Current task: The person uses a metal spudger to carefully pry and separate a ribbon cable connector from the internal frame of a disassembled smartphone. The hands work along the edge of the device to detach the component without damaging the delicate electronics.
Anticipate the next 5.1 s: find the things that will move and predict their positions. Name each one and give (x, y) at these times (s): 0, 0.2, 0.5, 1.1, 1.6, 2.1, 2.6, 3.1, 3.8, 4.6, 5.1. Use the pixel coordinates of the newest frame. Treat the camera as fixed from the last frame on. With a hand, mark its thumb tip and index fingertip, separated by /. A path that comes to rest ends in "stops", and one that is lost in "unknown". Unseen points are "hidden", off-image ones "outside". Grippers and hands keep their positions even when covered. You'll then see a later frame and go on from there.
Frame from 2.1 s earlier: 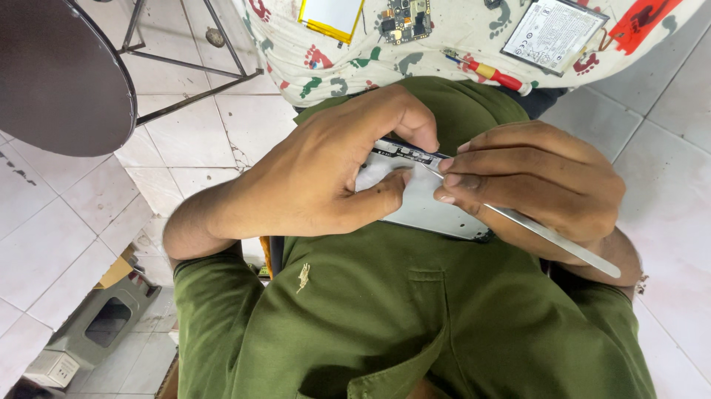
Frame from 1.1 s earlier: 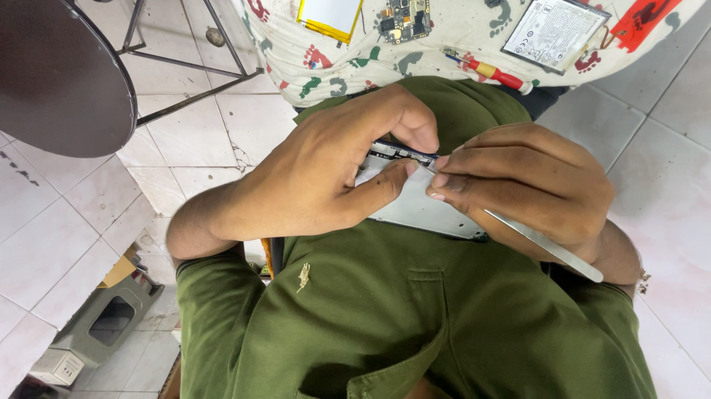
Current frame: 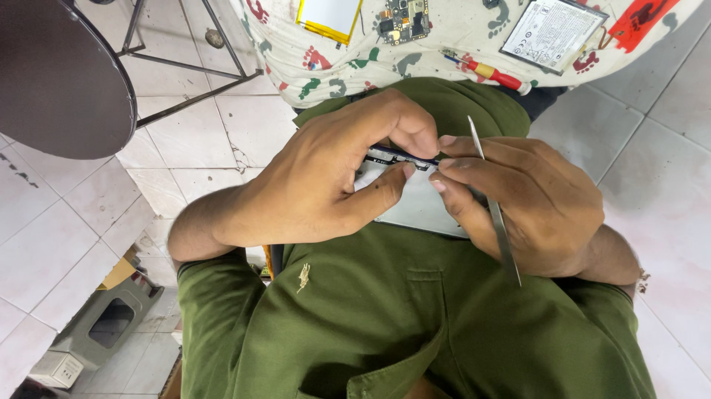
disassembled smartphone frame: (427, 198) (427, 199) (429, 204) (426, 220) (427, 222) (428, 215) (427, 209) (430, 209) (426, 204) stops
metal tweezer-like spudger: (494, 202) (496, 207) (492, 206) (497, 226) (498, 226) (492, 221) (486, 220) (484, 218) (496, 209) (494, 209) (491, 215)
left hand: (402, 171)/(416, 147) (405, 174)/(417, 151) (408, 181)/(419, 167) (405, 207)/(426, 192) (411, 210)/(431, 197) (415, 196)/(427, 191) (416, 191)/(428, 179) (416, 187)/(421, 183) (408, 183)/(413, 174) (402, 176)/(410, 164) (403, 183)/(405, 172)
right hand: (433, 183)/(457, 166) (434, 181)/(458, 166) (427, 186)/(453, 164) (438, 199)/(457, 188) (435, 200)/(455, 189) (437, 197)/(456, 182) (436, 198)/(454, 181) (439, 198)/(448, 176) (436, 198)/(441, 166) (434, 195)/(439, 165) (434, 196)/(440, 171)

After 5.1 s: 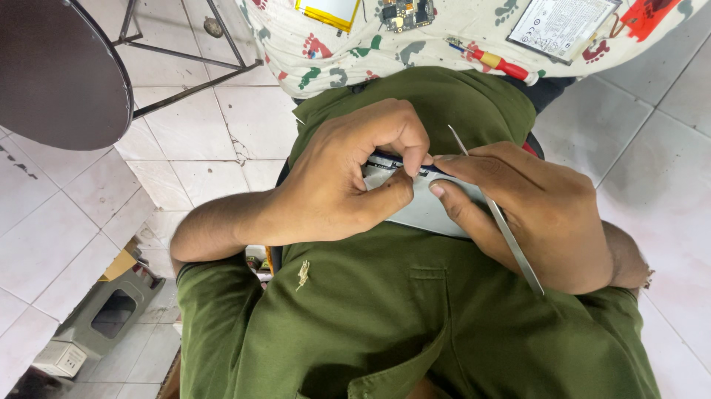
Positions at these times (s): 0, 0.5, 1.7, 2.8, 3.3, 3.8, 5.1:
left hand: (404, 175)/(406, 164) (412, 178)/(404, 165) (409, 178)/(418, 150) (408, 181)/(425, 157) stops
right hand: (436, 188)/(443, 163) (437, 188)/(444, 166) (445, 194)/(443, 171) (443, 189)/(453, 161) (441, 191)/(454, 163) (438, 192)/(452, 163) (443, 191)/(458, 164)

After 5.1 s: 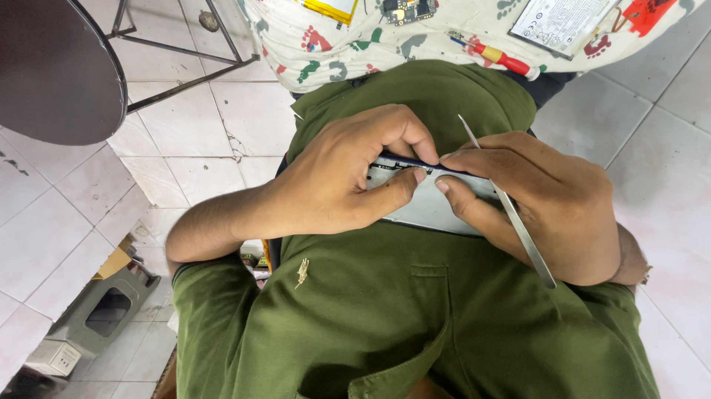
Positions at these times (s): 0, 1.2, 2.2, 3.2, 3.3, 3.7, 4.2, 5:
disassembled smartphone frame: (429, 199) (426, 231) (422, 228) (417, 230) (414, 230) (414, 247) (412, 248) (407, 248)
metal tweezer-like spudger: (507, 202) (570, 247) (545, 236) (538, 233) (533, 241) (524, 290) (533, 294) (540, 267)
left hand: (416, 176)/(425, 153) (412, 173)/(427, 168) (409, 174)/(425, 169) (403, 175)/(420, 167) (403, 174)/(420, 167) (404, 190)/(420, 186) (404, 201)/(422, 188) (400, 193)/(414, 189)
right hand: (443, 186)/(458, 159) (485, 236)/(476, 208) (458, 217)/(451, 186) (457, 207)/(440, 182) (458, 206)/(436, 187) (446, 229)/(443, 203) (446, 235)/(451, 199) (461, 237)/(447, 206)

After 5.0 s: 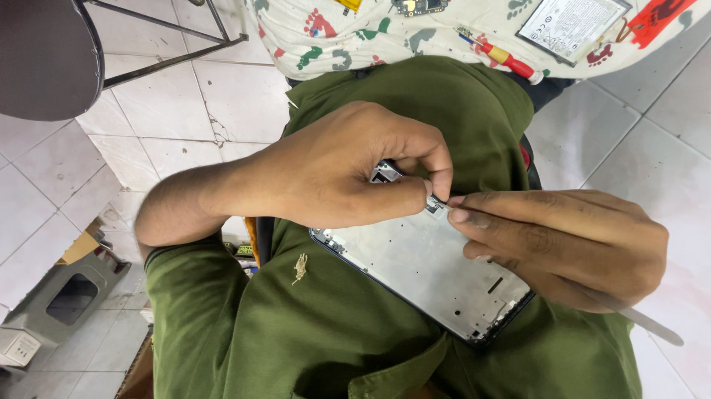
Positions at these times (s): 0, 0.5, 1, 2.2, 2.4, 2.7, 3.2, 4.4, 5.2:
disassembled smartphone frame: (423, 252) (418, 252) (418, 254) (404, 254) (403, 254) (408, 248) (395, 249) (377, 249) (380, 267)
metal tweezer-like spudger: (561, 276) (554, 272) (545, 276) (506, 307) (504, 307) (534, 301) (492, 309) (492, 297) (499, 304)
left hand: (420, 194)/(432, 191) (417, 194)/(427, 191) (421, 197)/(428, 194) (415, 205)/(417, 199) (414, 200)/(413, 199) (426, 203)/(426, 192) (419, 188)/(402, 192) (415, 160)/(377, 183) (415, 188)/(386, 198)
right hand: (474, 241)/(469, 210) (477, 225)/(464, 207) (477, 235)/(464, 215) (449, 236)/(458, 218) (448, 237)/(455, 217) (425, 222)/(433, 198) (459, 240)/(451, 230) (442, 230)/(447, 225) (451, 227)/(458, 230)

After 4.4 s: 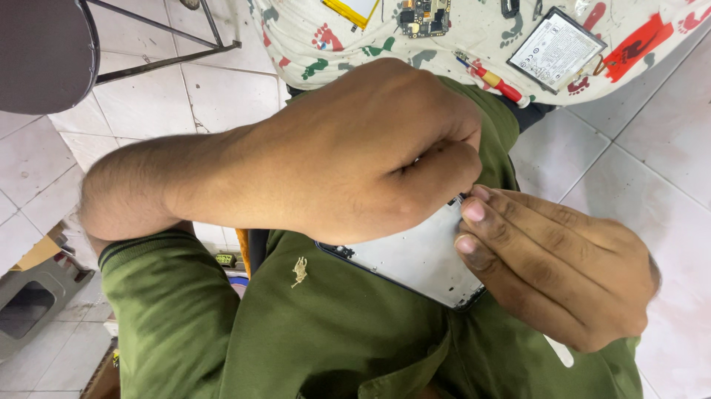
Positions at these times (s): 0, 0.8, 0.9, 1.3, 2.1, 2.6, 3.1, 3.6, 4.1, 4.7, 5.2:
disassembled smartphone frame: (418, 242) (424, 257) (425, 257) (430, 259) (436, 262) (435, 265) (432, 273) (430, 273) (431, 274) (436, 273) (442, 275)
metal tweezer-like spudger: (517, 290) (523, 297) (524, 297) (530, 300) (532, 299) (565, 291) (552, 304) (556, 296) (561, 287) (542, 290) (553, 296)
left hand: (460, 159)/(418, 181) (461, 184)/(430, 194) (463, 182)/(432, 191) (464, 196)/(425, 194) (470, 214)/(444, 195) (461, 210)/(456, 191) (477, 228)/(455, 193) (470, 225)/(456, 192) (459, 223)/(454, 197) (469, 232)/(458, 195) (457, 233)/(459, 196)
right hand: (467, 230)/(474, 225) (475, 227)/(484, 229) (475, 229)/(484, 231) (475, 233)/(488, 229) (477, 237)/(487, 232) (478, 247)/(500, 231) (487, 246)/(499, 241) (490, 223)/(501, 217) (476, 248)/(497, 232) (475, 247)/(489, 234) (476, 249)/(508, 245)

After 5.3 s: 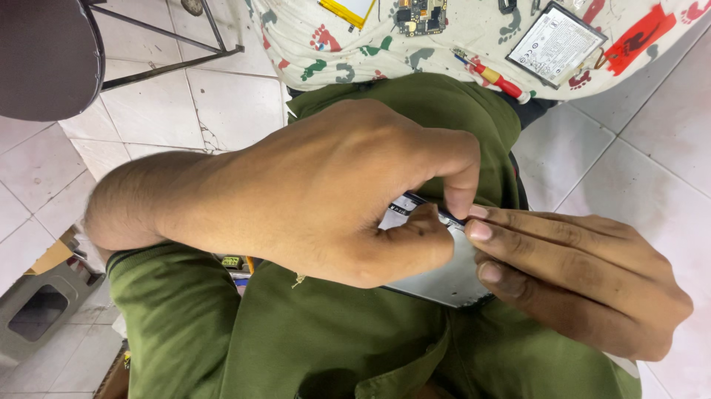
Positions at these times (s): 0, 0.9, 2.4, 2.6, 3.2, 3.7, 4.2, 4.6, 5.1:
disassembled smartphone frame: (429, 278) (434, 241) (435, 245) (434, 245) (429, 252) stops
metal tweezer-like spudger: (547, 304) (565, 266) (564, 280) (561, 281) (552, 291) (543, 301) (548, 295) (549, 290) (534, 287)
left hand: (441, 236)/(447, 210) (417, 190)/(436, 183) (431, 217)/(441, 196) (433, 219)/(438, 194) (433, 211)/(437, 193) (438, 214)/(436, 194) (441, 203)/(437, 196) (443, 200)/(437, 195) (452, 205)/(431, 199)
right hand: (473, 258)/(506, 253) (486, 230)/(503, 218) (485, 242)/(499, 227) (477, 243)/(489, 226) (468, 227)/(493, 221) (469, 232)/(490, 222) (472, 242)/(487, 222) (470, 235)/(491, 217) (466, 245)/(485, 232)

